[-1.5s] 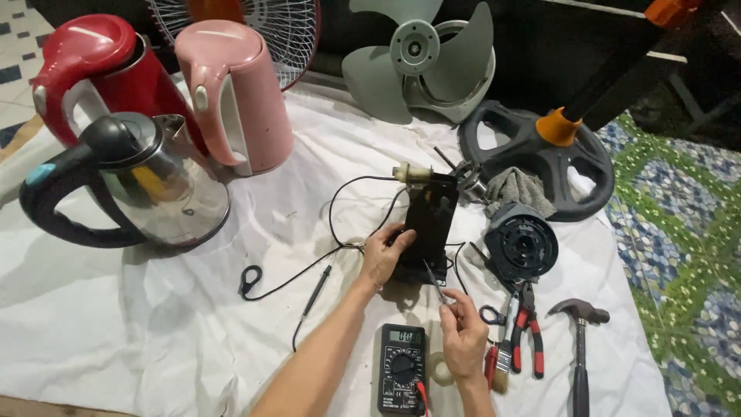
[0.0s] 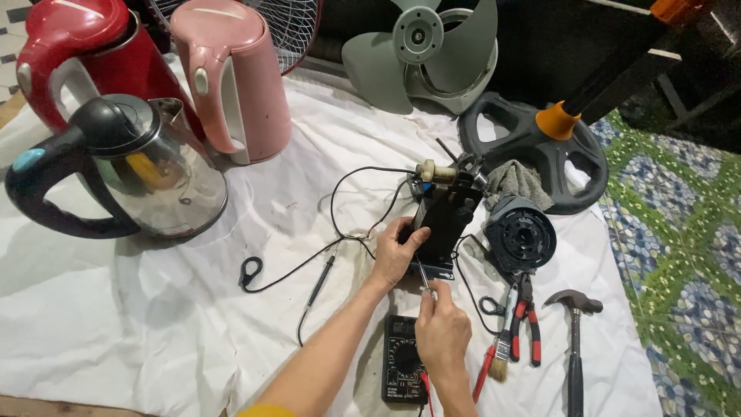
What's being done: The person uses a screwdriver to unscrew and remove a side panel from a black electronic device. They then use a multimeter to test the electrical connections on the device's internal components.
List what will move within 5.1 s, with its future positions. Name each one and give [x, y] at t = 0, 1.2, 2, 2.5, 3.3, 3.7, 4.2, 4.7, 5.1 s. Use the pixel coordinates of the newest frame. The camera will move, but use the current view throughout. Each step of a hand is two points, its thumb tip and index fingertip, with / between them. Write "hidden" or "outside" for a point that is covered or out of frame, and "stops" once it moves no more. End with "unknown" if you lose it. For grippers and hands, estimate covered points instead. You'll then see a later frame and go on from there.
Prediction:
slim metal screwdriver: [427, 286] [465, 251] [478, 268] [476, 268] [468, 276] [468, 276] [463, 277] [461, 278] [457, 283]
right hand: [427, 295]/[430, 287] [457, 260]/[462, 254] [484, 279]/[483, 269] [488, 278]/[480, 274] [466, 284]/[471, 279] [466, 283]/[472, 277] [464, 284]/[463, 287] [468, 289]/[457, 282] [465, 296]/[451, 283]

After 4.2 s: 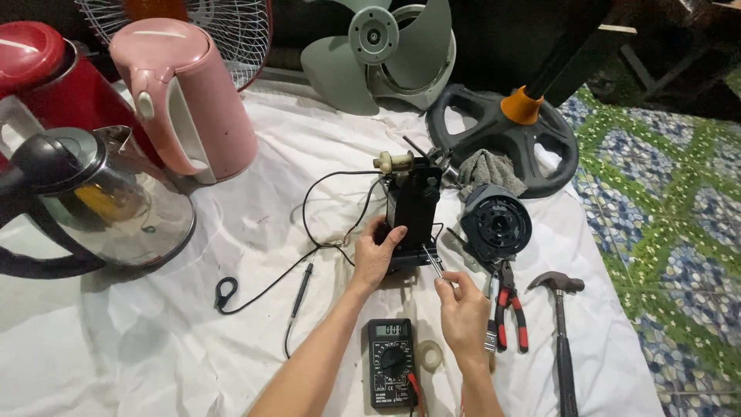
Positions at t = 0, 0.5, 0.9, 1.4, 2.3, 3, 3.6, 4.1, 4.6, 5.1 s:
right hand: [440, 280]/[439, 283] [445, 284]/[435, 278] [444, 291]/[429, 279] [440, 290]/[425, 283] [432, 286]/[426, 285] [437, 288]/[433, 296] [465, 295]/[460, 282] [446, 284]/[430, 291] [444, 285]/[426, 287] [446, 285]/[429, 285]

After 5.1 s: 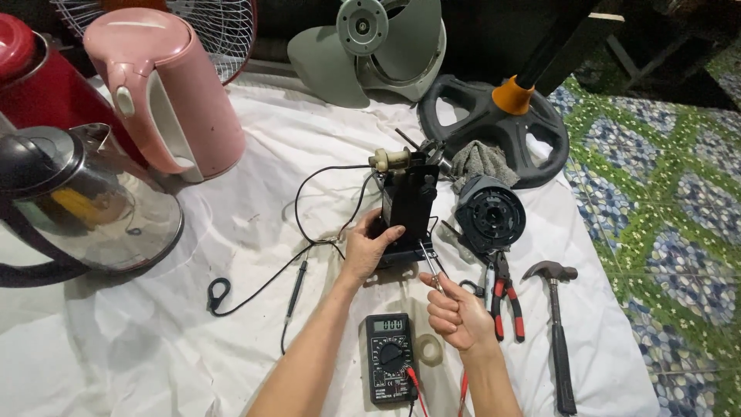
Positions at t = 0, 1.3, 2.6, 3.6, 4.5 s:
right hand: [441, 276]/[424, 276] [433, 275]/[421, 285] [445, 280]/[445, 271] [445, 275]/[431, 272] [440, 267]/[429, 266]

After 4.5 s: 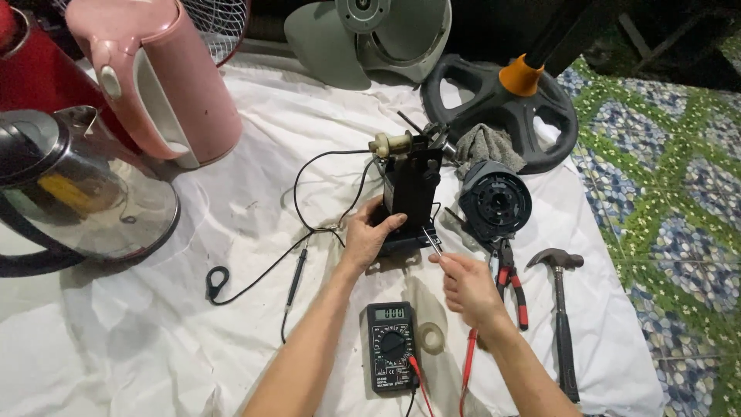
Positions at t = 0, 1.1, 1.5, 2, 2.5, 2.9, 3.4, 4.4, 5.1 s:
slim metal screwdriver: [439, 254] [441, 253] [444, 252] [442, 255] [450, 251] [448, 251] [446, 249] [441, 254] [455, 255]
right hand: [442, 257]/[430, 256] [449, 256]/[435, 261] [447, 262]/[452, 255] [447, 258]/[434, 261] [455, 261]/[453, 251] [454, 259]/[452, 251] [450, 261]/[450, 256] [443, 259]/[439, 261] [454, 264]/[456, 252]

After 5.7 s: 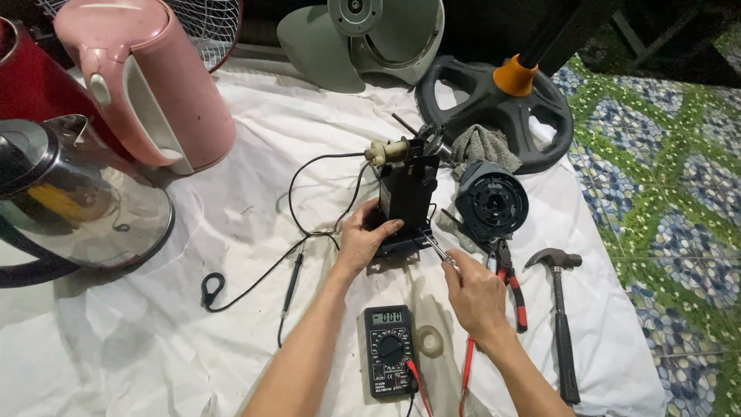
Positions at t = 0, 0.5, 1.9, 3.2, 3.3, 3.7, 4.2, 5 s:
slim metal screwdriver: [443, 254] [442, 254] [434, 255] [439, 260] [436, 255] [435, 256] [434, 256] [411, 256]
right hand: [444, 263]/[447, 254] [444, 263]/[446, 253] [438, 262]/[428, 261] [436, 265]/[438, 256] [435, 266]/[439, 255] [434, 262]/[429, 258] [434, 264]/[430, 263] [417, 265]/[409, 262]

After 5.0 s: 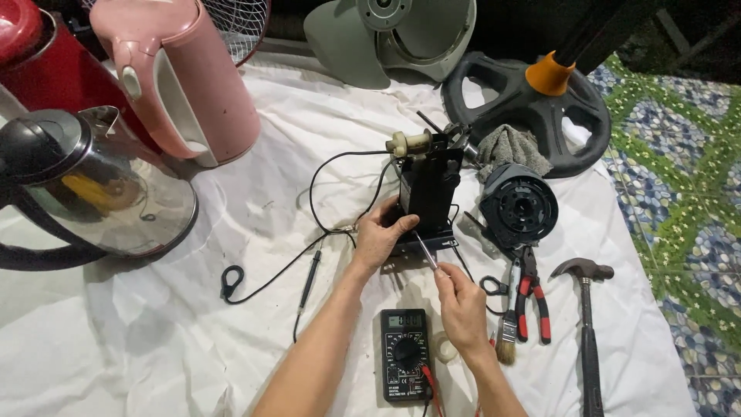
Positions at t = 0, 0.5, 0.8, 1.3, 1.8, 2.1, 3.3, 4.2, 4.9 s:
right hand: [440, 272]/[430, 268] [440, 272]/[430, 272] [439, 271]/[428, 273] [440, 269]/[434, 268] [441, 271]/[437, 269] [438, 274]/[437, 269] [428, 270]/[412, 265] [427, 273]/[426, 269] [433, 271]/[417, 273]

